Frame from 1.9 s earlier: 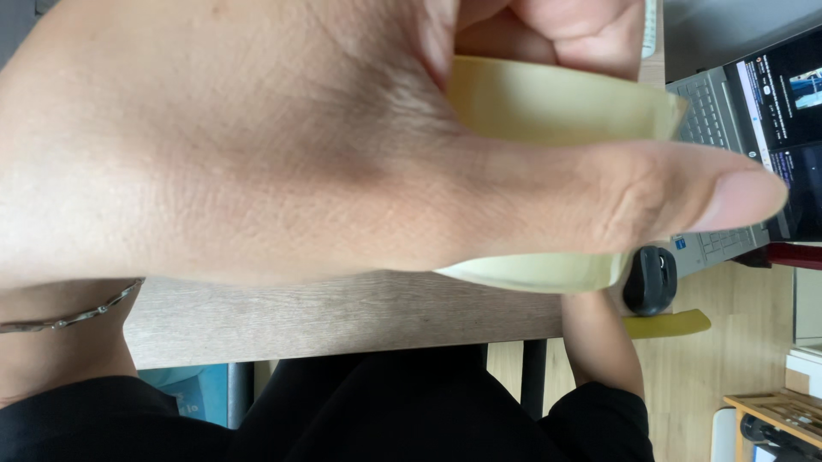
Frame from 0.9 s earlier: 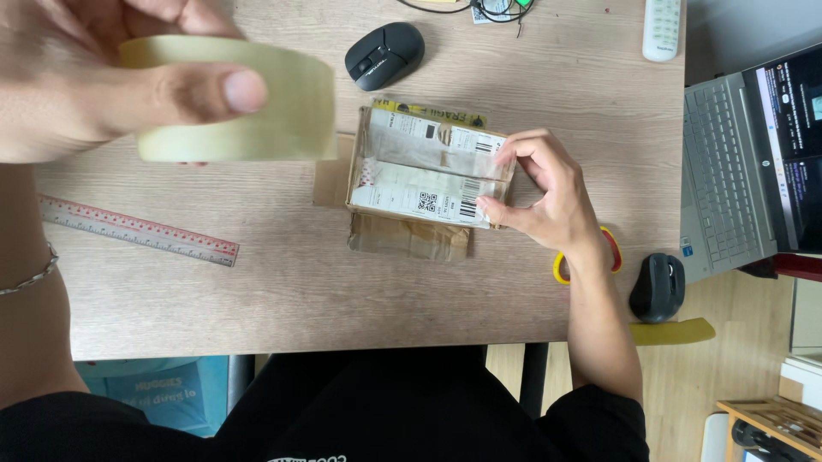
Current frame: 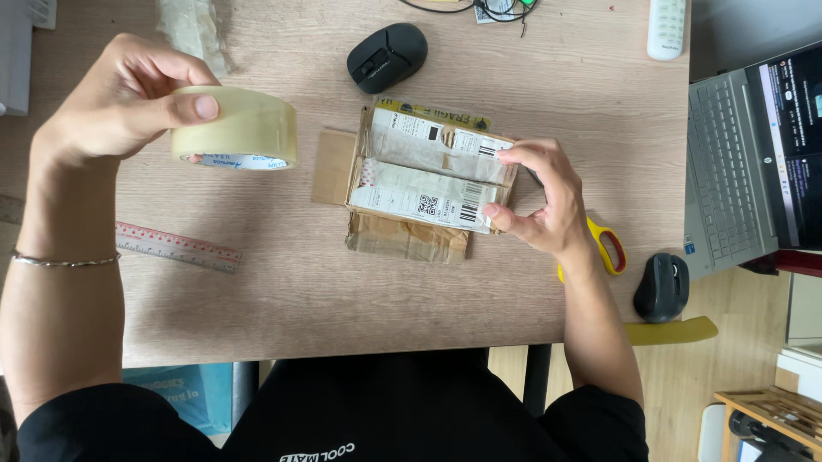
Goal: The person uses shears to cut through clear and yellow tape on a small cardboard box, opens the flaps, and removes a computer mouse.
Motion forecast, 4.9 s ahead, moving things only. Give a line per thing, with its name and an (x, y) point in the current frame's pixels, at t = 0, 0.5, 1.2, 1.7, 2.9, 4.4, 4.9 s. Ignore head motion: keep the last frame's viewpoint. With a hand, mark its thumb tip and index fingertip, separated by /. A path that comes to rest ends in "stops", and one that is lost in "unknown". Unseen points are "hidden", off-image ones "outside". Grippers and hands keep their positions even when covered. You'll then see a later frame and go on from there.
roll of clear packing tape: (235, 128) (244, 130) (251, 138) (306, 169) (326, 201) (337, 209) (337, 209)
small cardboard box: (426, 175) (425, 176) (420, 172) (441, 157) (440, 137) (436, 146) (436, 146)
yellow-handled scissors: (597, 235) (597, 235) (597, 235) (597, 235) (597, 235) (575, 218) (576, 212)
left hand: (216, 99)/(204, 124) (224, 100)/(216, 120) (234, 111)/(224, 132) (285, 149)/(306, 161) (340, 196)/(332, 162) (357, 197)/(381, 184) (358, 195)/(382, 184)
right hand: (490, 205)/(506, 156) (494, 206)/(501, 186) (521, 241)/(491, 182) (496, 178)/(509, 132) (435, 220)/(419, 127) (574, 258)/(588, 239) (582, 245)/(609, 230)

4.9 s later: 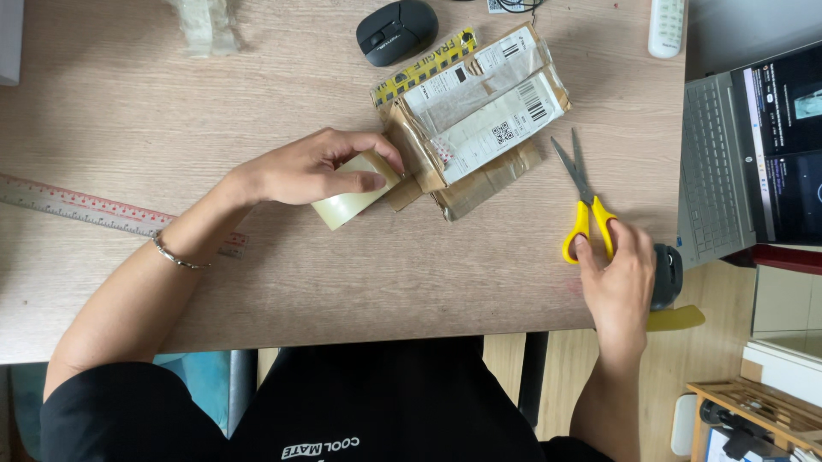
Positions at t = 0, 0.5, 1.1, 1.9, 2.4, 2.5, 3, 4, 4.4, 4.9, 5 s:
roll of clear packing tape: (356, 193) (355, 193) (354, 196) (350, 208) (349, 210) (348, 212) (337, 220) (277, 92) stops
small cardboard box: (475, 113) (475, 113) (475, 113) (475, 113) (475, 113) (475, 113) (475, 113) (475, 113) (483, 136) (450, 146) (446, 148)
yellow-handled scissors: (587, 201) (579, 229) (480, 314) (440, 242) (433, 230) (432, 232) (427, 238) (617, 154) (599, 131) (615, 149) (615, 149)
left hand: (379, 179)/(401, 169) (377, 181)/(401, 174) (375, 185)/(398, 177) (370, 197)/(395, 187) (373, 200)/(395, 190) (373, 198)/(396, 189) (361, 210)/(386, 201) (371, 147)/(358, 164) (405, 147)/(411, 189) (385, 126)/(368, 173) (386, 134)/(362, 173)
right hand: (587, 236)/(612, 221) (589, 275)/(595, 255) (514, 335)/(481, 333) (448, 304)/(451, 278) (457, 277)/(458, 263) (459, 278)/(461, 265) (445, 278)/(449, 267) (617, 184)/(623, 174) (613, 127)/(600, 102) (545, 130)/(532, 163) (525, 140)/(518, 171)

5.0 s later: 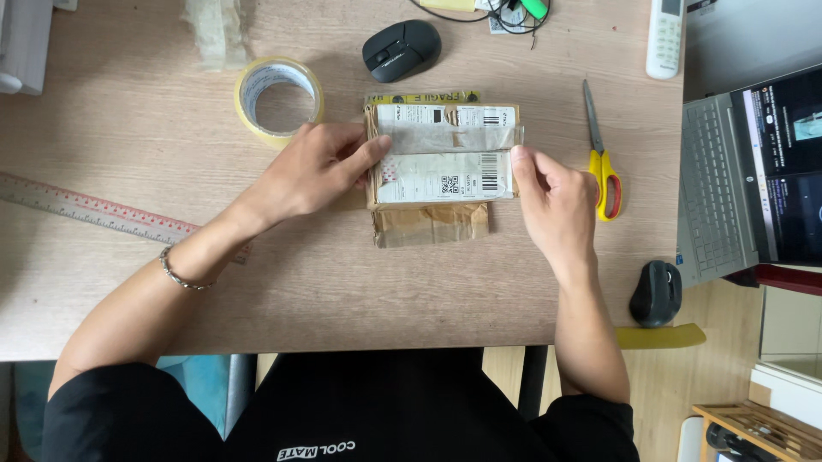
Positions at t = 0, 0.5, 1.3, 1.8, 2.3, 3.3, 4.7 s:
small cardboard box: (443, 157) (517, 119) (477, 153) (471, 180) (472, 178) (481, 167) (461, 189)
black computer mouse: (401, 50) (401, 50) (401, 50) (413, 47) (482, 25) (488, 183) (461, 197)
left hand: (386, 142)/(363, 179) (377, 175)/(381, 159) (340, 190)/(380, 176) (415, 66)/(402, 10) (486, 50)/(438, 14) (459, 172)/(480, 165) (408, 176)/(409, 97)
right hand: (522, 151)/(516, 182) (548, 194)/(579, 201) (551, 225)/(540, 225) (550, 209)/(552, 172) (544, 206)/(545, 171) (551, 205)/(559, 169) (531, 200)/(534, 151)

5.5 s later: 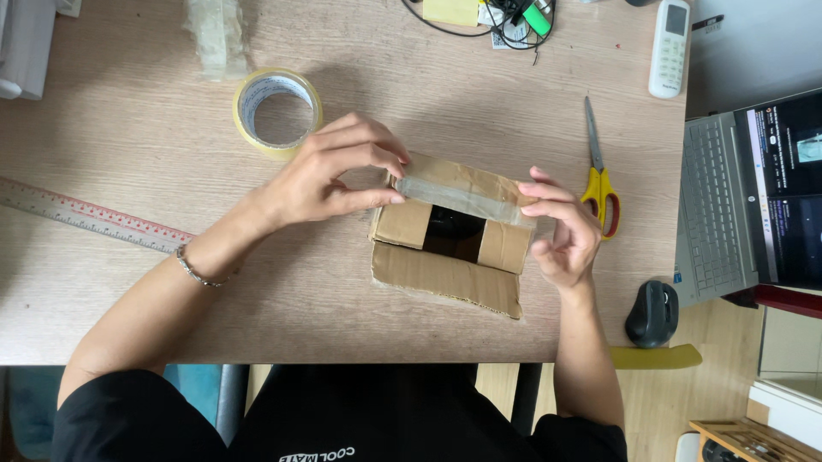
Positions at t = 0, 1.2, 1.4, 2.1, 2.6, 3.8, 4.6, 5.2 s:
roll of clear packing tape: (279, 113) (279, 113) (279, 113) (279, 113) (279, 113) (479, 201) (467, 202) (457, 190)
small cardboard box: (455, 225) (459, 210) (457, 208) (458, 210) (510, 264) stops
left hand: (403, 201)/(405, 178) (395, 226)/(400, 178) (394, 216)/(417, 162) (395, 229)/(423, 193) (323, 158)/(294, 121) (446, 215)/(473, 222) (424, 210)/(447, 228) (405, 197)/(433, 210)
right hand: (541, 251)/(527, 211) (540, 249)/(541, 172) (527, 229)/(548, 175) (526, 228)/(506, 216) (610, 249)/(589, 190) (473, 289)/(561, 204) (474, 285)/(563, 290) (547, 246)/(705, 298)

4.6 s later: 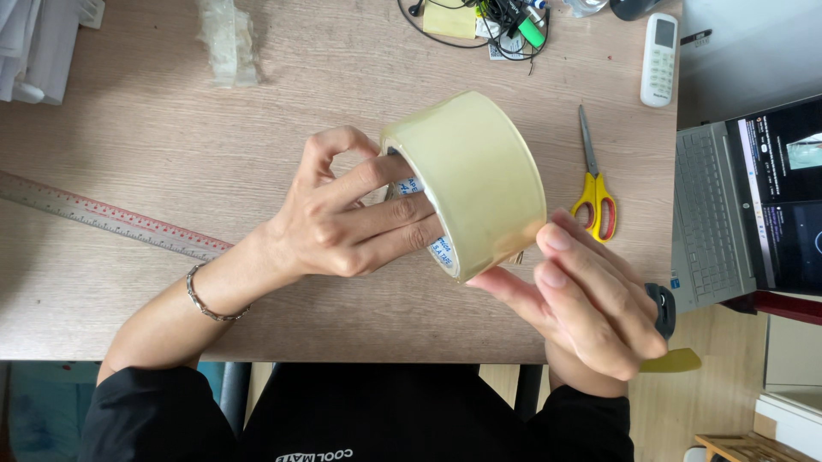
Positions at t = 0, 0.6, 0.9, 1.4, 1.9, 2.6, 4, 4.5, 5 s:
roll of clear packing tape: (465, 186) (456, 175) (455, 181) (461, 207) (467, 215) (462, 222) (467, 202) (462, 198) (459, 206)
left hand: (425, 197)/(446, 215) (407, 184)/(433, 199) (408, 190)/(418, 202) (391, 216)/(392, 246) (402, 215)/(406, 233) (402, 221)/(394, 227) (416, 203)/(446, 206) (405, 202)/(438, 208) (405, 202)/(425, 208)
right hand: (473, 272)/(555, 270) (542, 236)/(686, 271) (546, 235)/(696, 237) (558, 272)/(771, 349) (557, 267)/(596, 266) (545, 300)/(539, 305) (546, 256)/(558, 242) (545, 259)/(568, 240) (543, 244)/(557, 245)

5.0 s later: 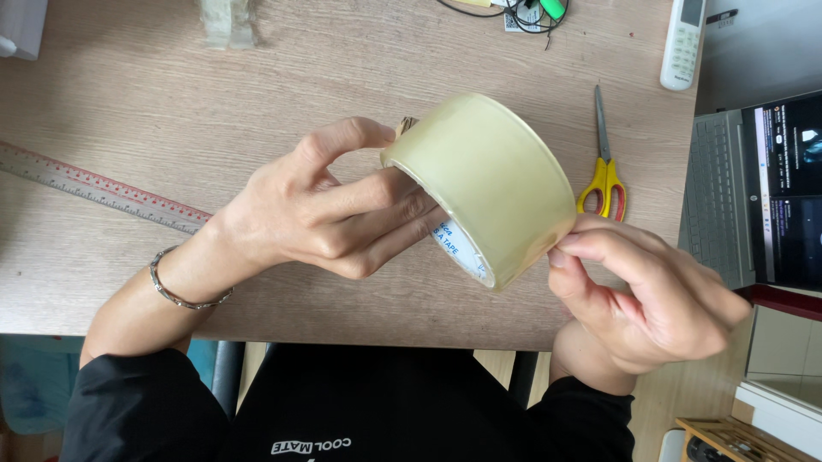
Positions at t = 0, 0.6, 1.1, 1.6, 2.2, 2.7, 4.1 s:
roll of clear packing tape: (480, 190) (483, 182) (482, 172) (482, 166) (489, 124) (492, 137) (412, 168)
left hand: (420, 183)/(441, 190) (436, 184)/(468, 192) (426, 173)/(453, 184) (428, 177)/(460, 178) (461, 132)/(486, 140) (457, 150)/(482, 156) (458, 213)/(387, 207)
right hand: (567, 234)/(581, 235) (543, 226)/(590, 261) (560, 242)/(586, 223) (583, 223)/(590, 208) (599, 202)/(595, 211) (563, 217)/(612, 229) (536, 168)/(548, 112)

